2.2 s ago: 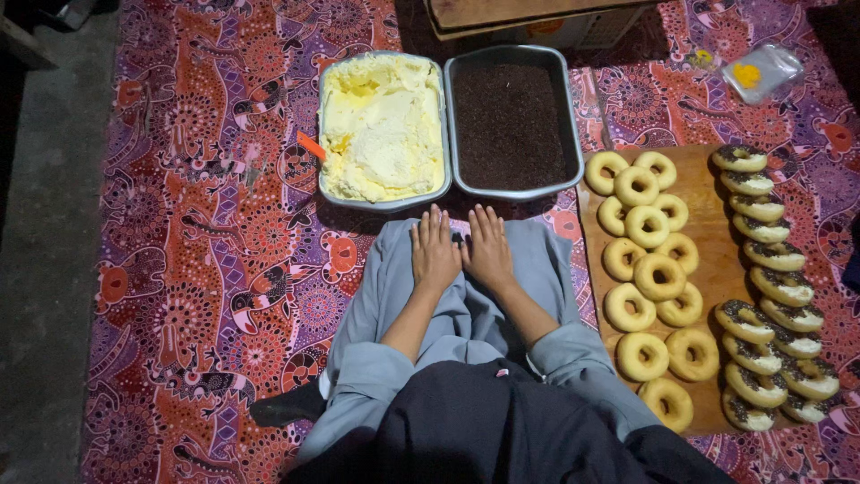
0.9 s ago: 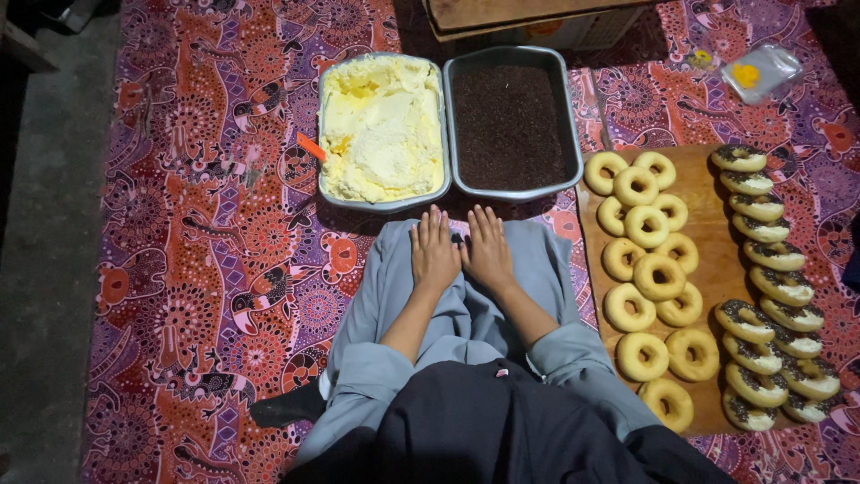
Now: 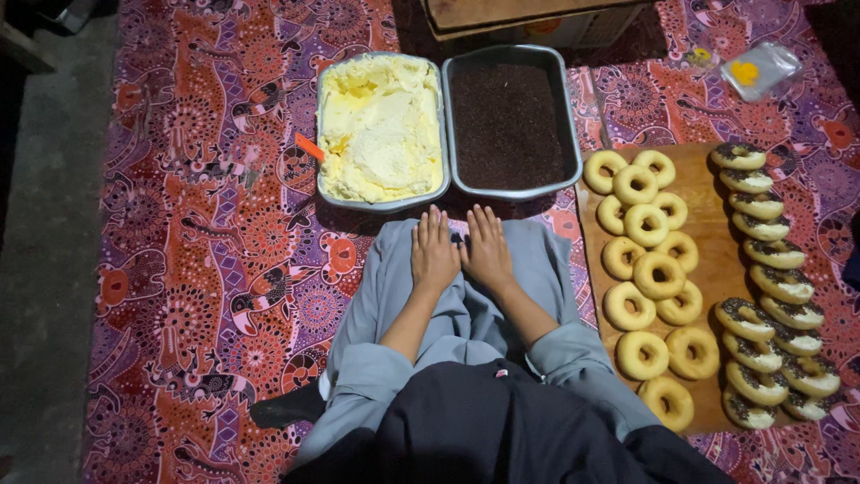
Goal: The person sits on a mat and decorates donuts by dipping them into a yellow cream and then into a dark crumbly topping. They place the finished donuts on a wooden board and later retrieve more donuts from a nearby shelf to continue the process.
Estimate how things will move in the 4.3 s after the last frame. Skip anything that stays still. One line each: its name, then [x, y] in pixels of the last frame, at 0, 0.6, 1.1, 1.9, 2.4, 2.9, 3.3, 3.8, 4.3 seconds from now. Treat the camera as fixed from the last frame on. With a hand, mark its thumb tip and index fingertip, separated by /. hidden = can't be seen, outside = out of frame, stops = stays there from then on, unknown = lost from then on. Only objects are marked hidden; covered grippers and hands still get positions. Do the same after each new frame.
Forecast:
golden ring donut: [658, 274] [670, 279] [641, 230] [348, 252] [297, 249] [356, 219] [364, 239] [352, 241] [369, 233]
pale ring donut: [646, 225] [646, 225] [547, 228] [366, 235] [412, 225] [396, 149] [391, 179] [361, 204] [408, 201]
left hand: [456, 246]/[442, 212] [462, 265]/[458, 257] [465, 257]/[460, 245] [330, 256]/[351, 240] [318, 249]/[302, 260] [386, 231]/[359, 222] [348, 251]/[359, 235] [322, 250]/[344, 230] [340, 232]/[367, 215]
right hand: [462, 245]/[471, 212] [664, 273]/[698, 278] [636, 234]/[682, 233] [379, 256]/[367, 232] [401, 241]/[404, 219] [396, 176]/[383, 152] [394, 197]/[385, 180] [376, 218]/[361, 199] [411, 233]/[391, 207]

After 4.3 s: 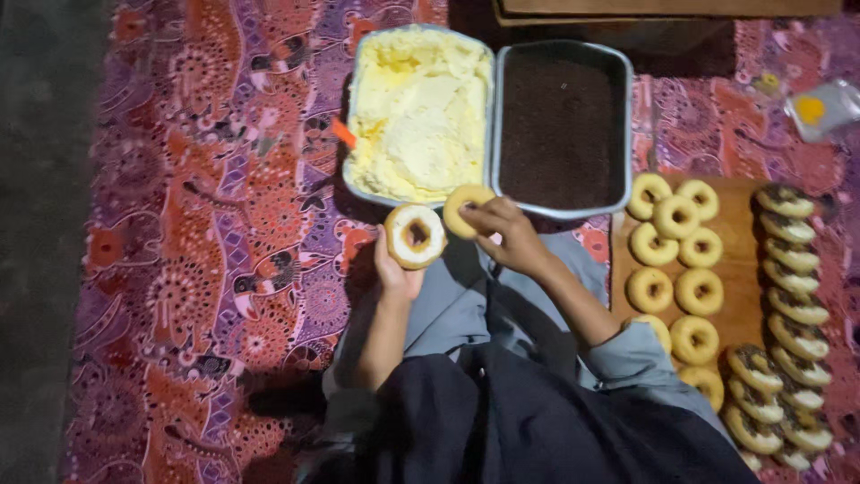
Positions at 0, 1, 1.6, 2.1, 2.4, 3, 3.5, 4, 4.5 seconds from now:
golden ring donut: [415, 235] [464, 238] [597, 275] [595, 292] [566, 193] [591, 219] [769, 307] [766, 315] [766, 315]
pale ring donut: [469, 211] [554, 195] [761, 330] [764, 346] stops
golden ring donut: [699, 292] [699, 292] [699, 292] [699, 292] [699, 292] [699, 292] [699, 292] [709, 295] [669, 214]
pale ring donut: [676, 216] [676, 216] [676, 216] [676, 216] [676, 216] [676, 216] [676, 216] [676, 216] [597, 207]
left hand: [381, 227]/[411, 210] [431, 226]/[458, 216] [559, 250]/[589, 260] [567, 257]/[581, 260] [473, 234]/[482, 235] [421, 234]/[437, 237] [397, 237]/[410, 239] [408, 240]/[420, 243] [427, 241]/[434, 240]
right hand: [467, 248]/[452, 218] [564, 204]/[558, 191] [776, 348]/[789, 343] [676, 297]/[660, 289] [581, 195]/[574, 186] [620, 215]/[602, 205] [788, 318]/[801, 314] [720, 309]/[724, 327] [671, 218]/[709, 223]

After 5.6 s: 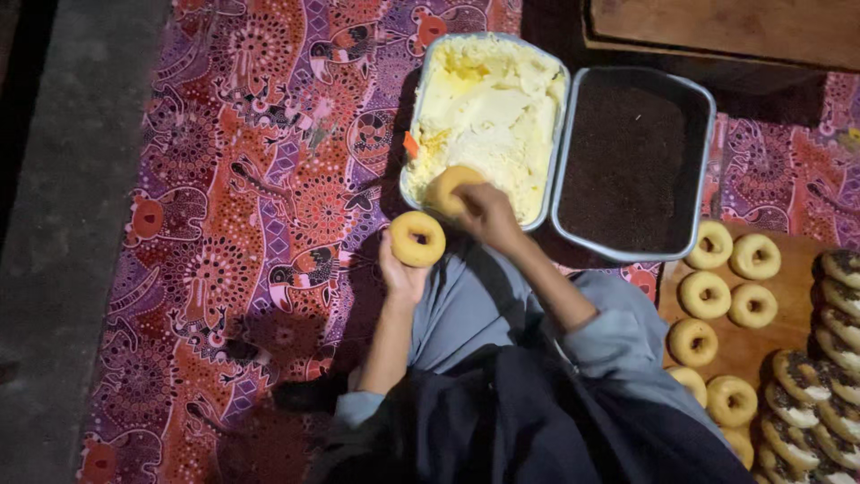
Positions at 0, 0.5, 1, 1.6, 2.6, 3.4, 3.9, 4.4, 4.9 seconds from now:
golden ring donut: [417, 239] [418, 242] [445, 234] [496, 238] [630, 289] [590, 210] [803, 318] [813, 312] [805, 355]
pale ring donut: [457, 191] [430, 227] [488, 204] [583, 206] [824, 351] [815, 328] stops
pale ring donut: [752, 305] [752, 305] [752, 305] [752, 305] [752, 305] [752, 305] [752, 305] [752, 305] [754, 253]
pale ring donut: [755, 257] [755, 257] [755, 257] [755, 257] [755, 257] [755, 257] [755, 257] [755, 257] [656, 246]
left hand: [383, 232]/[405, 218] [399, 231]/[419, 217] [416, 227]/[437, 210] [462, 227]/[485, 217] [590, 265]/[615, 269] [461, 239]/[472, 237] [523, 244]/[536, 247] [543, 248]/[555, 251] [538, 246]/[552, 248]
right hand: [453, 221]/[452, 202] [452, 235]/[447, 215] [464, 239]/[470, 214] [575, 210]/[575, 199] [799, 351]/[797, 341] [596, 216]/[589, 207] [808, 336]/[825, 330] [791, 316]/[810, 310] [741, 251]/[767, 250]

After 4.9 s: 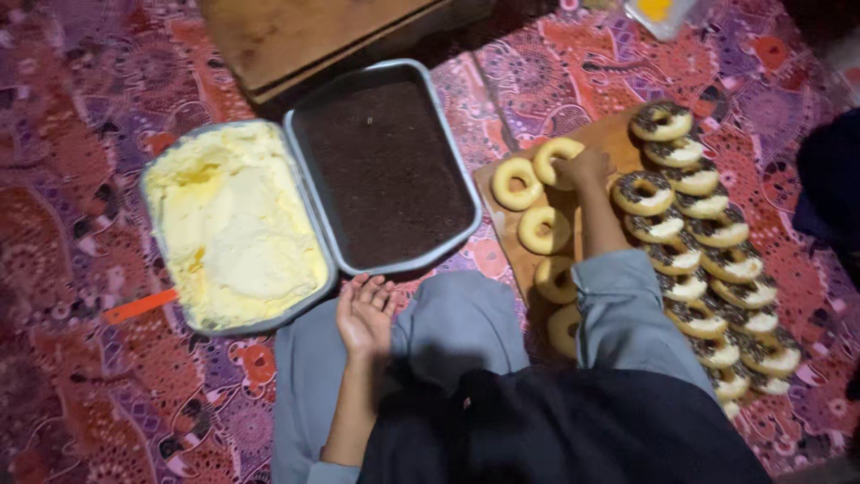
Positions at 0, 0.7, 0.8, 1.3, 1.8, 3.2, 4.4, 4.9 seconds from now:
pale ring donut: [558, 161] [277, 352] [260, 352] [280, 325] [274, 332] [334, 305] [416, 301] [403, 219]
pale ring donut: [457, 215] [258, 314] [246, 266] [255, 268] [239, 342] [403, 216] [626, 165] [626, 165]
left hand: [345, 286]/[363, 278] [235, 356]/[248, 337] [225, 361]/[244, 338] [242, 347]/[256, 319] [239, 339]/[259, 311] [291, 311]/[315, 286] [378, 284]/[394, 275] [314, 308]/[330, 296]
right hand: [554, 162]/[577, 146] [274, 323]/[258, 301] [263, 299]/[246, 282] [261, 305]/[242, 291] [270, 334]/[245, 321] [408, 230]/[403, 220] [445, 263]/[427, 265] [398, 235]/[396, 222]

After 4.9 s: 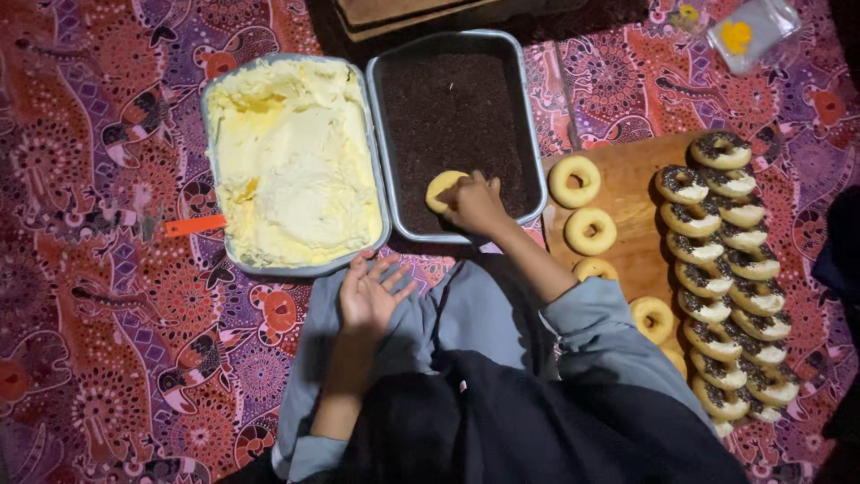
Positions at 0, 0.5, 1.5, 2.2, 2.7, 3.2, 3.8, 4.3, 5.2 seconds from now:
pale ring donut: [447, 192] [623, 182] [660, 146] stops
large golden ring donut: [666, 361] [666, 361] [666, 361] [670, 309] [348, 302] [284, 286] [293, 296] [302, 293] [313, 307]
golden ring donut: [650, 320] [650, 320] [650, 320] [522, 300] [401, 281] [297, 222] [282, 275] [310, 260] [318, 294]
left hand: [359, 263]/[373, 255] [376, 260]/[390, 247] [413, 280]/[428, 264] [398, 335]/[413, 316] [344, 306]/[329, 287] [243, 297]/[265, 271] [258, 293]/[279, 268] [264, 292]/[287, 267] [285, 312]/[314, 279]
right hand: [444, 206]/[442, 194] [649, 191]/[649, 174] [708, 399]/[694, 419] [661, 297]/[678, 296] [404, 289]/[399, 268] [306, 251]/[292, 235] [302, 286]/[292, 273] [320, 304]/[294, 277] [327, 314]/[316, 281]

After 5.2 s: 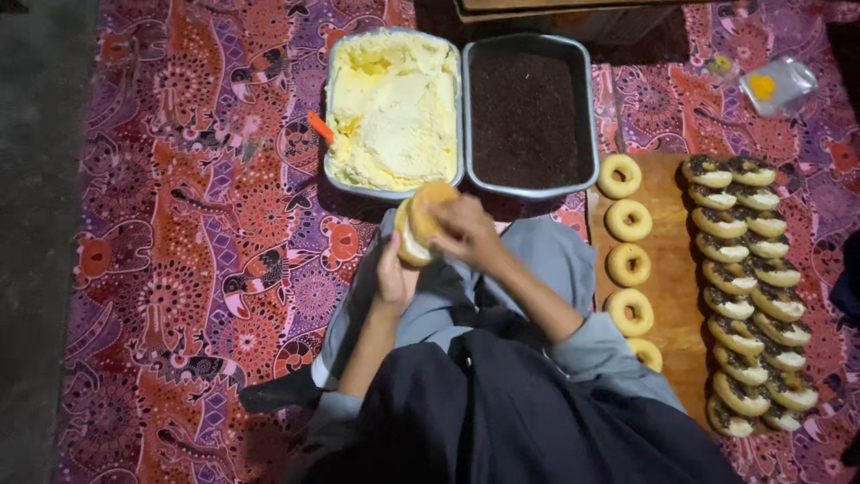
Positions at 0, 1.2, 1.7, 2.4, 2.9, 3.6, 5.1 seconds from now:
large golden ring donut: [414, 235] [435, 230] [475, 247] [509, 270] [506, 266] [514, 207] [705, 401]
golden ring donut: [434, 212] [533, 183] [699, 357] [680, 412] [699, 429] hidden hidden
left hand: [390, 235]/[414, 217] [406, 220]/[429, 208] [448, 231]/[473, 224] [485, 252]/[511, 246] [481, 249]/[507, 243] [436, 244]/[448, 244] [447, 233]/[468, 238]
right hand: [435, 233]/[435, 200] [544, 182]/[535, 173] [723, 372]/[726, 356] [714, 425]/[716, 417] [749, 449]/[737, 432] [537, 194]/[527, 192] [738, 425]/[744, 419]

